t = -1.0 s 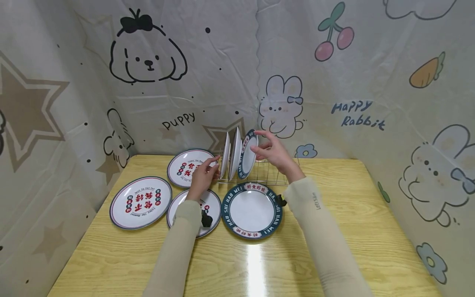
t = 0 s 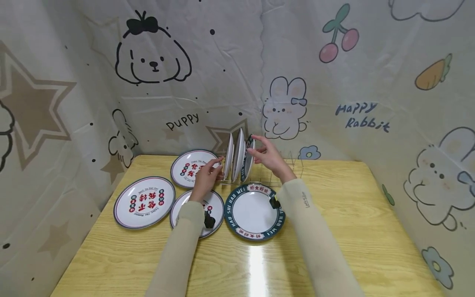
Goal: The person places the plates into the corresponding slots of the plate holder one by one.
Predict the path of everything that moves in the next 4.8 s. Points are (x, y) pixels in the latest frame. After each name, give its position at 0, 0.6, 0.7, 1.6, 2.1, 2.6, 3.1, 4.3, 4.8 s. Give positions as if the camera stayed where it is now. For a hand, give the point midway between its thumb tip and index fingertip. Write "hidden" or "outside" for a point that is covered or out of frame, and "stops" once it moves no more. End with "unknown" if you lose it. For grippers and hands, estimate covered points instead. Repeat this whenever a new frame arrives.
large teal-rimmed plate: (254, 212) (254, 212) (254, 212) (254, 212) (254, 212) (258, 213) (268, 214) stops
right hand: (249, 142) (254, 143) (257, 144) (282, 184) (277, 195) (281, 203) (291, 197) (292, 190) (291, 192)

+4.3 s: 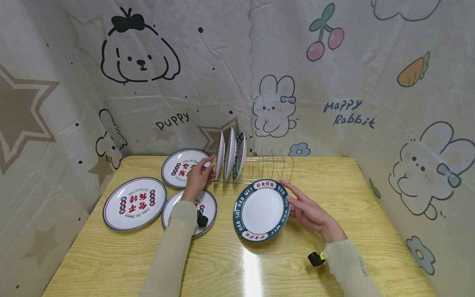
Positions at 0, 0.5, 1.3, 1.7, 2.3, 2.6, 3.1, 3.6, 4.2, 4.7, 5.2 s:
large teal-rimmed plate: (262, 210) (263, 210) (267, 167) (261, 159) (257, 152) (254, 150) (251, 155) stops
right hand: (283, 187) (281, 189) (281, 154) (270, 146) (264, 138) (260, 137) (253, 143) (251, 142) (250, 140) (250, 140) (255, 141)

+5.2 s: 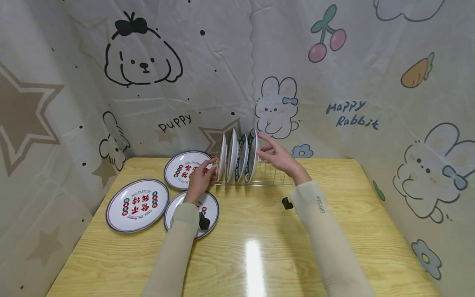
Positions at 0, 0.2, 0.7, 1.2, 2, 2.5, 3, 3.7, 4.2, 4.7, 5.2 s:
large white plate with red characters: (137, 205) (137, 205) (137, 205) (137, 205) (137, 205) (137, 205) (137, 205) (135, 202) (138, 200) (138, 200) (130, 184)
left hand: (216, 162) (216, 162) (216, 162) (216, 162) (199, 173) (123, 195) (117, 204) (112, 205) (114, 201) (112, 197) (101, 190)
right hand: (257, 143) (261, 144) (286, 144) (295, 156) (293, 162) stops

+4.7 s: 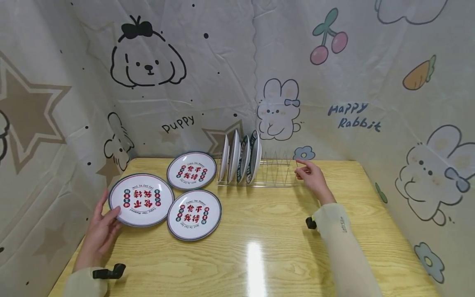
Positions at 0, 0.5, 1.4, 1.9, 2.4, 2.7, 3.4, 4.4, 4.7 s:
large white plate with red characters: (141, 200) (134, 183) (244, 154) (274, 142) (283, 145) (285, 147) (289, 152) (293, 151) (293, 155)
left hand: (116, 197) (106, 189) (217, 154) (265, 145) (283, 150) (287, 151) (294, 154) (301, 149) (302, 154)

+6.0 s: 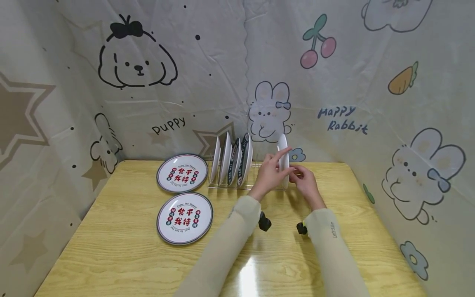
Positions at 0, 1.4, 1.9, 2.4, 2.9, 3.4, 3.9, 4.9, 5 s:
small white plate with red characters: (185, 218) (185, 218) (185, 218) (190, 216) (194, 219) (195, 219) (206, 217) (251, 174) (256, 171)
left hand: (291, 157) (225, 190) (163, 204) (167, 211) (171, 214) (175, 209) (187, 209) (238, 173) (244, 170)

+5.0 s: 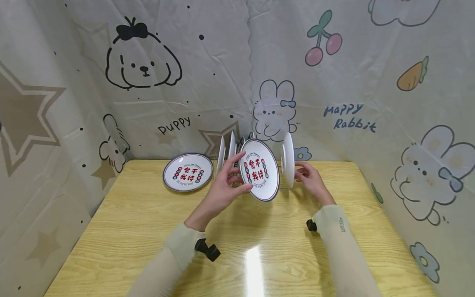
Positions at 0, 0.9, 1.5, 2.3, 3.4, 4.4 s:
small white plate with red characters: (259, 170) (270, 158) (271, 154) (275, 160) stops
left hand: (247, 169) (267, 158) (272, 156) (278, 161) stops

